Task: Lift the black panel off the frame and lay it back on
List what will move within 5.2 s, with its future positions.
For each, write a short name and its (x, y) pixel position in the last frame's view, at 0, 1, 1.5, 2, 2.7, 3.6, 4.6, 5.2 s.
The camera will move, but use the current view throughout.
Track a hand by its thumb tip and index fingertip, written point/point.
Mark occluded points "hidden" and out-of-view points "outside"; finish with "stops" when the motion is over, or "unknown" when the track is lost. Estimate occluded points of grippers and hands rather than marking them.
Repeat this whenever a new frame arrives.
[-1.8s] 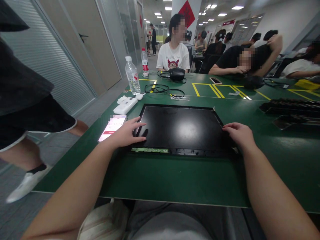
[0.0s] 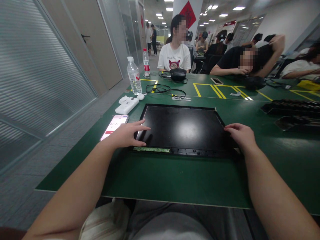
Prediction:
left hand: (145, 143)/(149, 129) (139, 129)/(142, 126) (139, 129)/(142, 126) (139, 128)/(141, 124) (138, 129)/(140, 127) (141, 122)/(140, 114) (144, 120)/(138, 114) (146, 120)/(144, 115)

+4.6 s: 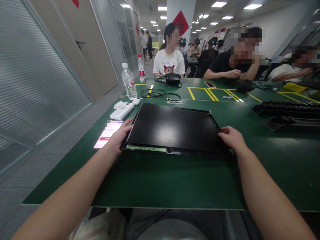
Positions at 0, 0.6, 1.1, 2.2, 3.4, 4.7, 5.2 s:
flat black panel: (174, 127) (172, 127) (172, 126) (175, 122) (239, 111) (246, 120) (245, 120)
left hand: (139, 125)/(133, 119) (140, 125)/(139, 120) (141, 124)/(139, 120) (139, 126)/(139, 112) (141, 136)/(138, 122) (137, 135)/(139, 129) (136, 135)/(140, 130)
right hand: (219, 134)/(219, 131) (218, 134)/(219, 131) (218, 134)/(218, 131) (218, 127)/(218, 128) (257, 123)/(262, 116) (249, 130)/(255, 130) unknown

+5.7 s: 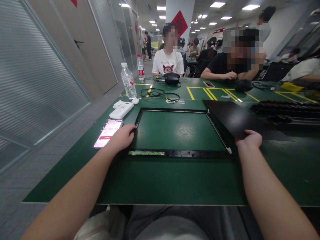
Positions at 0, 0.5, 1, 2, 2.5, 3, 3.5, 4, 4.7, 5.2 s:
flat black panel: (242, 119) (241, 117) (233, 113) (184, 127) (181, 128) (177, 127) (168, 125) (164, 125) (168, 126) (169, 125)
left hand: (135, 134)/(139, 129) (133, 132)/(137, 128) (132, 134)/(138, 125) (132, 119)/(140, 120) (133, 123)/(140, 123) (130, 120)/(134, 120) (124, 118)/(131, 115) (130, 121)/(132, 116) (130, 118)/(129, 119) (130, 127)/(135, 114)
right hand: (243, 130)/(250, 130) (243, 128)/(249, 127) (245, 122)/(250, 120) unknown

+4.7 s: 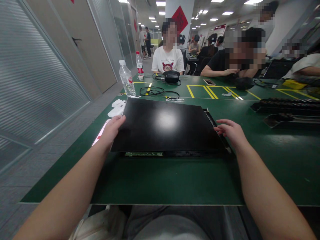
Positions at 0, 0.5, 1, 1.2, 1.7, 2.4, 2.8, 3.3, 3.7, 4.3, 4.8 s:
flat black panel: (166, 125) (168, 124) (171, 125) stops
left hand: (128, 117)/(127, 118) (128, 127)/(133, 112) (136, 128)/(139, 117) (137, 128)/(138, 118) stops

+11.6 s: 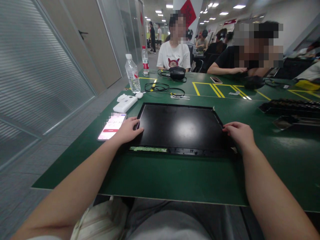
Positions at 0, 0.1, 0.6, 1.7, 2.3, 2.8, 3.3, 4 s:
left hand: (143, 128)/(142, 122) (143, 128)/(142, 121) (147, 140)/(147, 126) (142, 144)/(148, 135) (143, 144)/(148, 136) (144, 144)/(148, 133) (144, 144)/(149, 133) (136, 126)/(135, 127)

